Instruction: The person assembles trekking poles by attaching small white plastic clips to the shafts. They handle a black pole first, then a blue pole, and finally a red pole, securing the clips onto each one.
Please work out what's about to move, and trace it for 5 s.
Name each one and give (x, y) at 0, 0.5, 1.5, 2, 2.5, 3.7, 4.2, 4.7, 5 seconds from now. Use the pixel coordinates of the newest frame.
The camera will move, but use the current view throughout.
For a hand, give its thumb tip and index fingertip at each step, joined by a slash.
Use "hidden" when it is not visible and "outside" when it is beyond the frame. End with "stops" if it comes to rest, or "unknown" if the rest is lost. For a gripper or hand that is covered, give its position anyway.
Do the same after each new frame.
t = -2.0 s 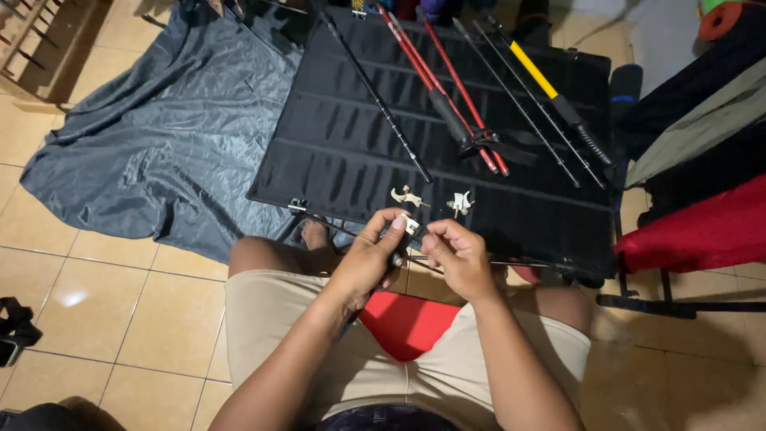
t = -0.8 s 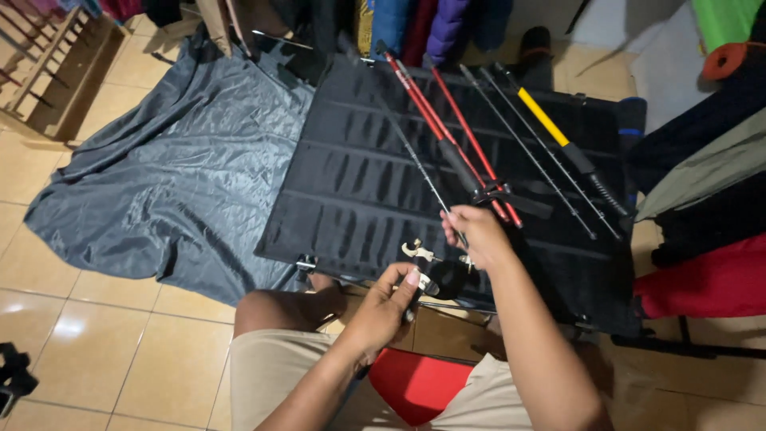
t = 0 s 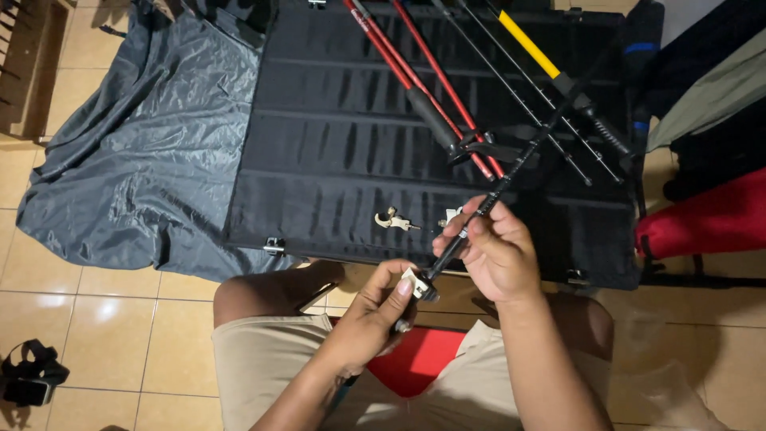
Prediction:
thin black pole shaft section: (535, 144) (527, 154) (553, 148) (527, 147) (538, 153) (455, 136) (459, 126) (459, 130) (460, 133)
blue and black trekking pole with white clips: (403, 321) (398, 327) (393, 326) (387, 323) (393, 325) (359, 317) stops
left hand: (409, 282)/(420, 277) (405, 285)/(417, 280) (405, 284)/(420, 284) (400, 283)/(421, 275) (410, 284)/(429, 280) (404, 241)/(408, 252) (404, 239)/(409, 250) (402, 243)/(409, 251) (407, 244)/(415, 252)
right hand: (472, 224)/(466, 212) (464, 234)/(460, 219) (460, 249)/(450, 250) (455, 235)/(438, 229) (480, 216)/(471, 215) (392, 291)/(390, 286) (393, 292)/(398, 287) (399, 289)/(394, 286) (397, 298)/(403, 285)

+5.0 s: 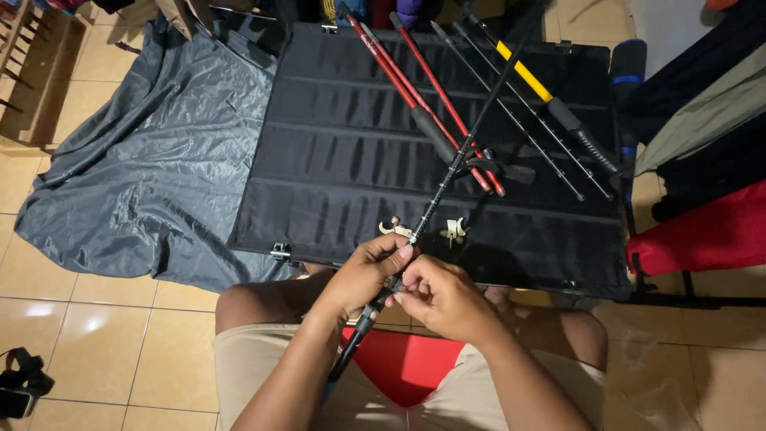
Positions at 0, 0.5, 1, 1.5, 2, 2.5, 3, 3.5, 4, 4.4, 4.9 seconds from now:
thin black pole shaft section: (469, 139) (489, 138) (555, 169) (530, 162) (505, 187) (485, 223) (466, 247) (444, 249) (441, 244) (437, 250) (433, 246)
blue and black trekking pole with white clips: (370, 312) (377, 320) (404, 339) (392, 337) (385, 340) (388, 339) (392, 334) (392, 317) (395, 319) (389, 319) (386, 318)
left hand: (413, 248)/(420, 256) (420, 259)/(423, 266) (447, 260)/(455, 290) (440, 280)/(439, 295) (416, 317)/(413, 326) (420, 317)/(413, 326) (404, 357)/(422, 316) (396, 322)/(400, 325) (399, 329)/(371, 321) (397, 332)/(389, 309) (396, 331)/(385, 305)
right hand: (402, 300)/(408, 286) (430, 279)/(437, 267) (508, 210)/(495, 218) (491, 215)/(472, 206) (450, 249)/(445, 251) (470, 237)/(468, 234) (479, 231)/(468, 232) (432, 263)/(421, 263) (427, 258)/(419, 264) (415, 311)/(399, 274) (409, 298)/(398, 268)

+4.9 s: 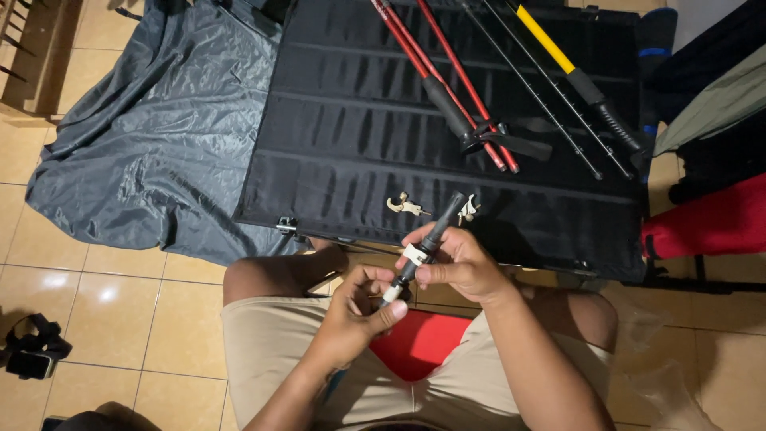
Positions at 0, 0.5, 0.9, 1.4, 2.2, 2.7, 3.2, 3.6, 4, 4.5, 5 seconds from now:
thin black pole shaft section: (443, 221) (445, 224) (449, 230) (445, 224) (426, 218) (432, 226) stops
left hand: (403, 307)/(392, 281) (389, 277)/(413, 294) (401, 286)/(400, 299) (403, 260)/(398, 244) (390, 248)/(400, 247) (395, 256)/(398, 246) (403, 261)/(408, 254) stops
right hand: (417, 274)/(406, 244) (418, 280)/(405, 251) (427, 295)/(407, 257) (418, 285)/(416, 250) (409, 268)/(416, 261) (432, 254)/(415, 273) (427, 260)/(420, 272) (417, 272)/(421, 263) (426, 259)/(415, 271) (418, 272)/(415, 278) (405, 278)/(413, 269)

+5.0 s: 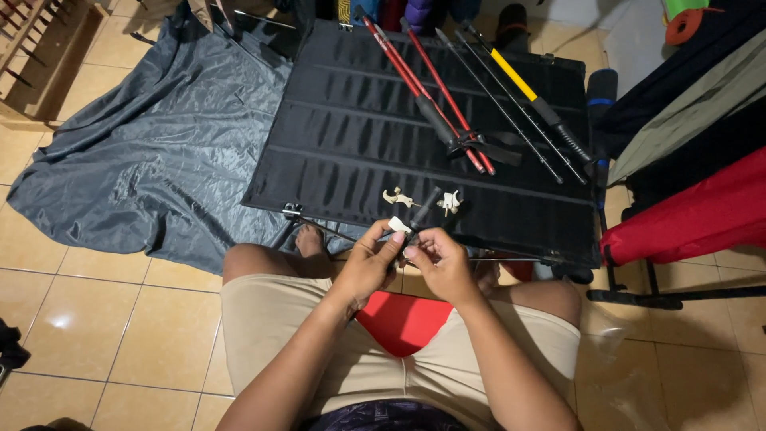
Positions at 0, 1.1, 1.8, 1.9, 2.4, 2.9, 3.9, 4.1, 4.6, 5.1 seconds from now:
thin black pole shaft section: (427, 206) (427, 209) (427, 207) (428, 207) (427, 207) (427, 207) (443, 219) stops
left hand: (400, 233)/(405, 229) (402, 235)/(407, 231) (398, 230)/(406, 230) (391, 227)/(405, 229) (362, 217)/(396, 231) (391, 237)/(404, 234) (428, 269)/(423, 265) (428, 267)/(426, 261) (420, 271)/(415, 264) (419, 288)/(415, 251)
right hand: (404, 250)/(411, 243) (419, 241)/(413, 247) (412, 245)/(413, 245) (414, 244)/(415, 245) (415, 243)/(416, 244) (416, 244)/(418, 244) (432, 237)/(417, 232) (431, 237)/(415, 232) (432, 237)/(414, 229) (444, 230)/(438, 232)

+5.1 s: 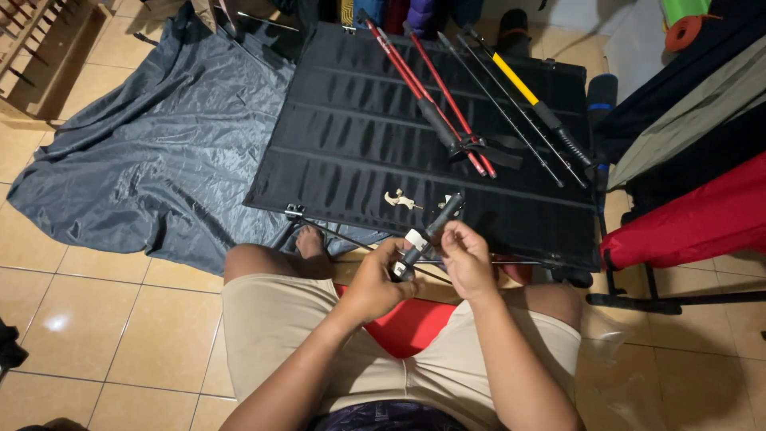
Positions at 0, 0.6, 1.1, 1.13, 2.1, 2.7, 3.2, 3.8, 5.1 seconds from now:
thin black pole shaft section: (445, 215) (438, 211) (444, 215) (444, 218) (452, 222) (449, 221) (430, 211) (429, 212) (436, 210)
left hand: (420, 288)/(417, 251) (419, 284)/(413, 243) (419, 287)/(414, 247) (421, 287)/(414, 248) (407, 272)/(404, 274) (419, 282)/(419, 250) (411, 266)/(404, 238) (409, 267)/(402, 241) (407, 215)/(417, 255)
right hand: (445, 231)/(439, 232) (425, 250)/(422, 256) (445, 229)/(437, 234) (445, 229)/(435, 234) (440, 231)/(424, 231) (434, 231)/(423, 233) (417, 249)/(418, 247) (411, 251)/(414, 250) (424, 244)/(422, 246)

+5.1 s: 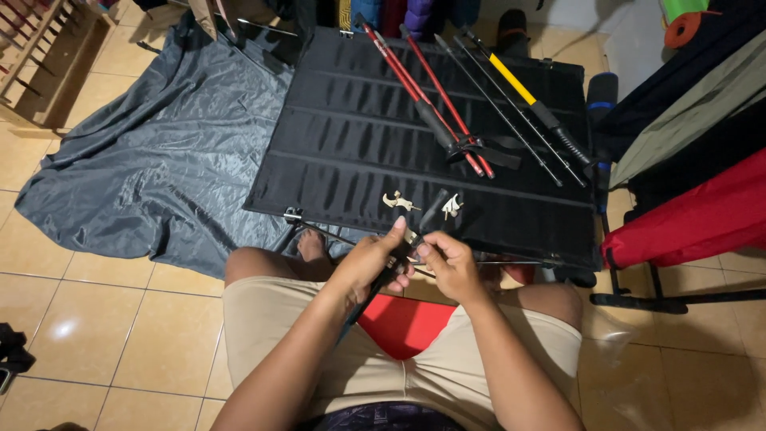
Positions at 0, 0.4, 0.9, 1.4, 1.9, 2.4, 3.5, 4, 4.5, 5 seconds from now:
thin black pole shaft section: (433, 211) (436, 210) (459, 229) (462, 228) (438, 209) (433, 209) (432, 211) (460, 231) (461, 230) (451, 222)
blue and black trekking pole with white clips: (391, 266) (396, 265) (412, 284) (414, 282) (399, 268) (394, 266) (392, 267) (408, 286) (410, 286) (406, 281)
left hand: (404, 217)/(415, 256) (399, 217)/(415, 258) (425, 230)/(435, 271) (430, 227)/(433, 275) (403, 224)/(411, 265) (398, 220)/(410, 259) (397, 221)/(410, 259) (428, 241)/(432, 278) (429, 243)/(430, 282) (420, 237)/(424, 273)
right hand: (422, 245)/(420, 247) (421, 242)/(420, 243) (444, 264)/(409, 232) (444, 269)/(415, 235) (426, 247)/(424, 247) (415, 250)/(423, 246) (417, 255)/(424, 245) (453, 251)/(414, 215) (446, 267)/(414, 241) (431, 258)/(415, 243)

